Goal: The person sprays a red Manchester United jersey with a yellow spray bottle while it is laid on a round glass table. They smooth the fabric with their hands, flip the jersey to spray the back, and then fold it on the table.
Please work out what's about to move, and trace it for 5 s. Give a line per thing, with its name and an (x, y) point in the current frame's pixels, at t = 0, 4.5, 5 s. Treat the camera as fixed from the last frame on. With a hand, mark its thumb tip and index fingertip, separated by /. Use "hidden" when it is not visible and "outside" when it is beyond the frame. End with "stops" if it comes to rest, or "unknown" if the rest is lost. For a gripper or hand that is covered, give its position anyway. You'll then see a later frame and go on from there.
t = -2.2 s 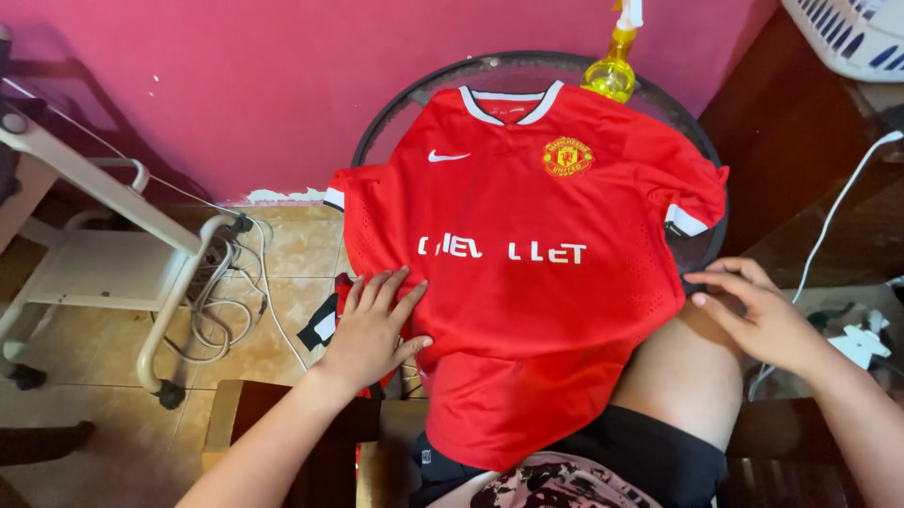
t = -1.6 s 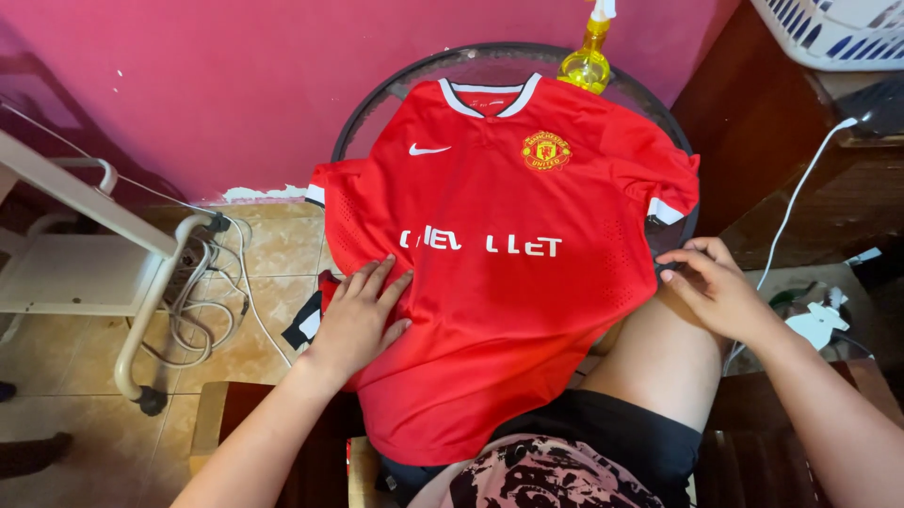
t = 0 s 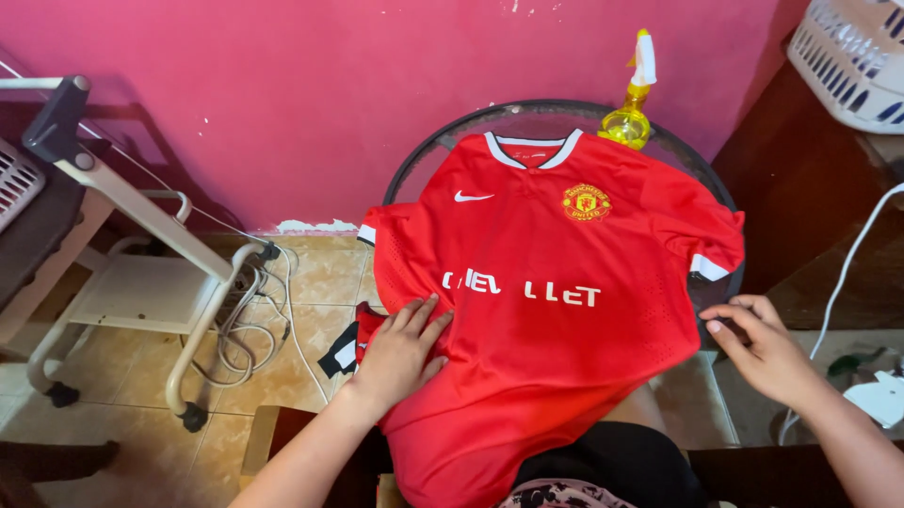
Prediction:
red Manchester United jersey: (534, 289) (540, 262) (527, 269)
left hand: (443, 360)/(447, 312) (391, 258)/(385, 257) (411, 260)/(388, 226)

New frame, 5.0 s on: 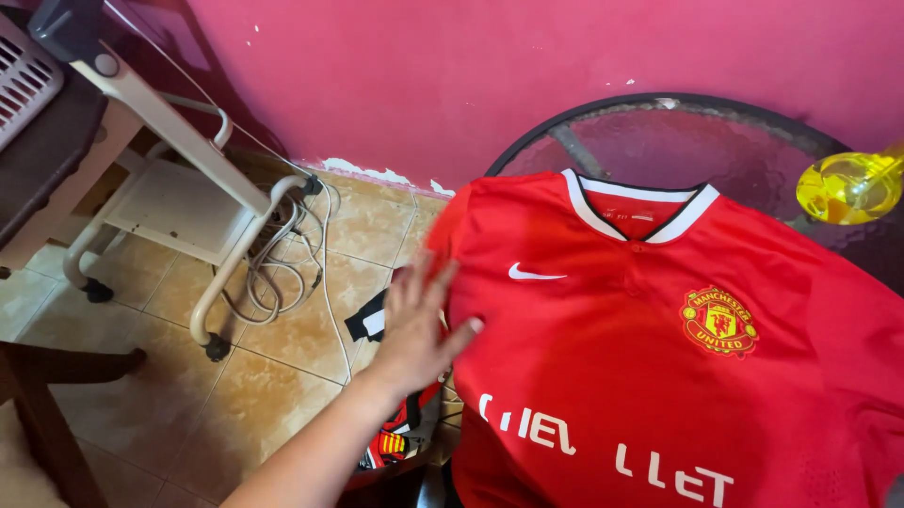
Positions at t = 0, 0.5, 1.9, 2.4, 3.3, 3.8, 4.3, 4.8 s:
red Manchester United jersey: (643, 395) (638, 402) (632, 395) (628, 393) (627, 351) (629, 345) (615, 350) (613, 346)
left hand: (476, 326)/(455, 265) (525, 384)/(526, 314) (761, 350)/(753, 270) (760, 349)/(755, 269) (746, 291)/(729, 215) (744, 279)/(730, 213) (726, 257)/(717, 210) (720, 257)/(715, 216)

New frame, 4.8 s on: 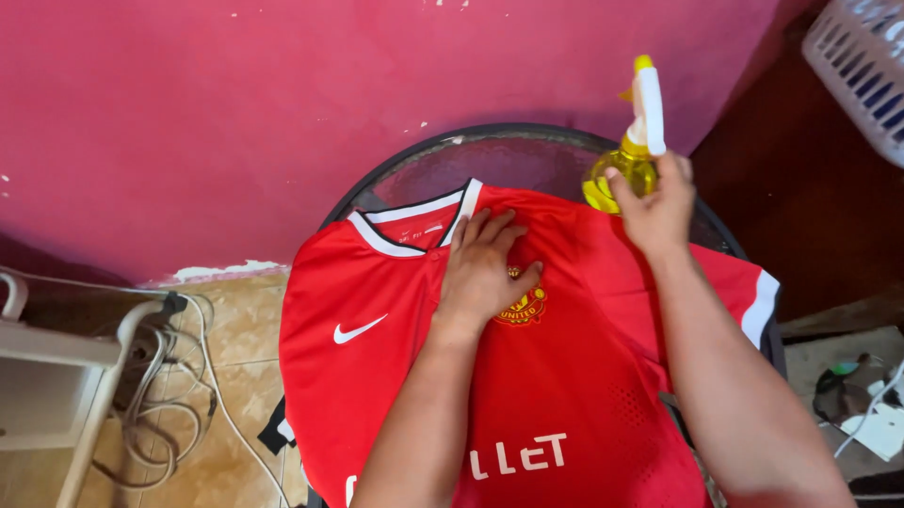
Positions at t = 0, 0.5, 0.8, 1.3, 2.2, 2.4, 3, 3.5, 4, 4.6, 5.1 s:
yellow spray bottle: (626, 167) (636, 178) (645, 182) (648, 179) (647, 183) (648, 182) (651, 182) (644, 184) (639, 185) (631, 187) (629, 186)
left hand: (538, 270)/(524, 231) (480, 231)/(420, 204) (481, 234)/(416, 197) (418, 254)/(388, 215) (416, 257)/(388, 223) (416, 256)/(389, 224) (441, 273)/(436, 252) (433, 269)/(430, 252) (423, 258)/(425, 245) (404, 256)/(412, 240) (456, 245)/(472, 227)
right hand: (610, 176)/(644, 147) (627, 172)/(666, 141) (632, 172)/(674, 139) (642, 167)/(679, 137) (649, 162)/(700, 135) (651, 162)/(696, 135) (652, 162)/(692, 136) (649, 162)/(693, 135) (650, 159)/(664, 156) (633, 163)/(646, 153) (620, 164)/(653, 156)

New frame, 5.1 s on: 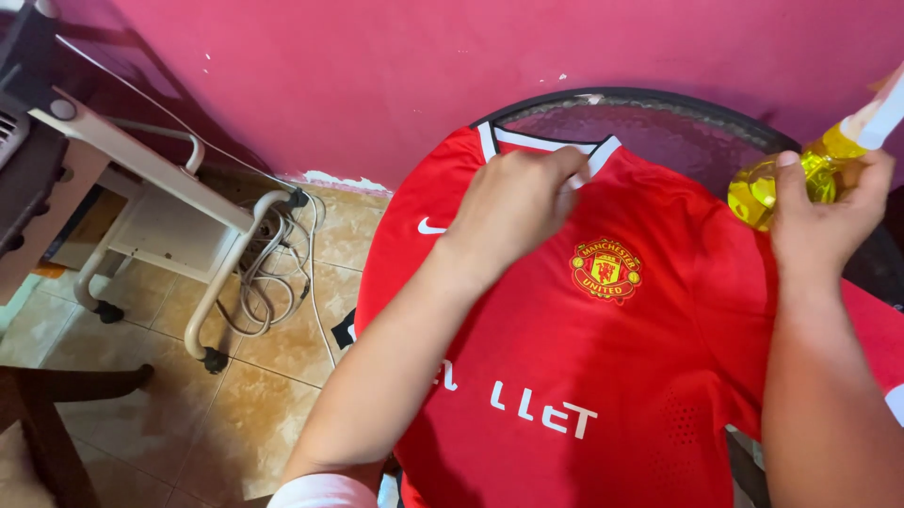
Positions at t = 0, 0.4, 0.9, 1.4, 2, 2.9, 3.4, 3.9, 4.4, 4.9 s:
yellow spray bottle: (794, 181) (797, 177) (804, 173) (790, 153) stops
left hand: (559, 189)/(583, 174) (679, 202)/(735, 158) (717, 151)/(727, 152) (689, 133)/(703, 143) (667, 128)/(694, 127) (668, 127)/(692, 122) (690, 137)/(707, 128) (684, 163)/(704, 142) (684, 164)/(707, 143) (694, 171)/(714, 152)
right hand: (791, 156)/(844, 154) (786, 156)/(843, 155) (811, 158)/(868, 155) (745, 234)/(780, 245) (572, 299)/(570, 285) (565, 304)/(570, 292) (565, 306)/(568, 294) (570, 306)/(573, 294) (574, 307)/(577, 294) (575, 306)/(584, 297)

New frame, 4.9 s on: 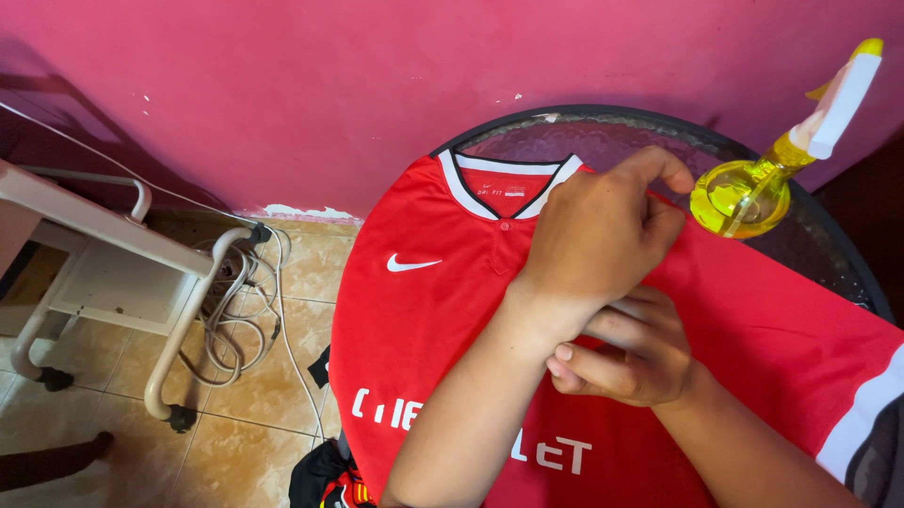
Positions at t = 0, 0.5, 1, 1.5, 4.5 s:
left hand: (663, 208)/(681, 187) (652, 208)/(667, 178) (639, 206)/(656, 176) (672, 210)/(694, 192) (526, 118)/(513, 115)
right hand: (559, 361)/(568, 353) (562, 359)/(565, 349) (564, 356)/(568, 347) (731, 275)/(838, 289) unknown

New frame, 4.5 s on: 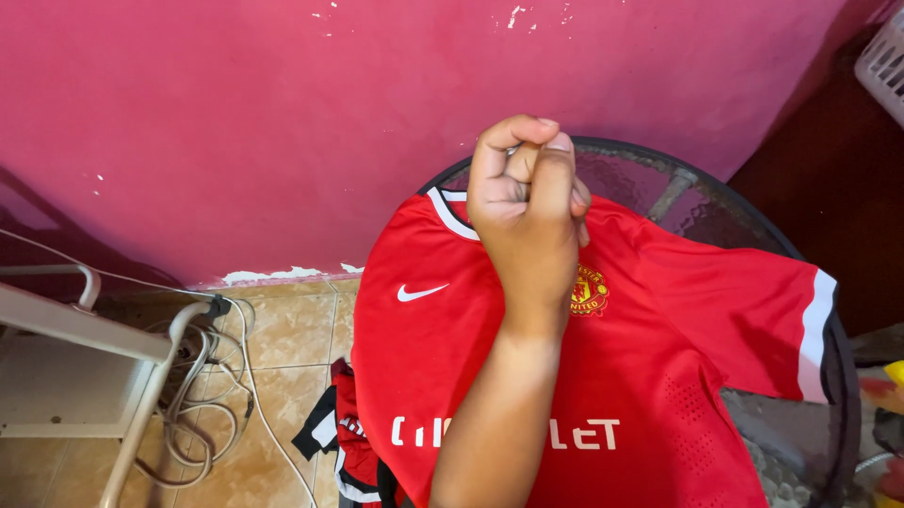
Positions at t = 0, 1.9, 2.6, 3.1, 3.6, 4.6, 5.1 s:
red Manchester United jersey: (544, 374) (544, 374) (544, 374) (544, 374) (544, 374) (550, 361) (617, 367)
yellow spray bottle: hidden hidden hidden (814, 467) (875, 483) outside outside
left hand: (557, 141)/(549, 139) (413, 225)/(428, 271) (519, 205)/(531, 156) (464, 156)/(458, 137) (701, 202)/(705, 175) (746, 324)/(726, 248) (829, 272)/(818, 227)

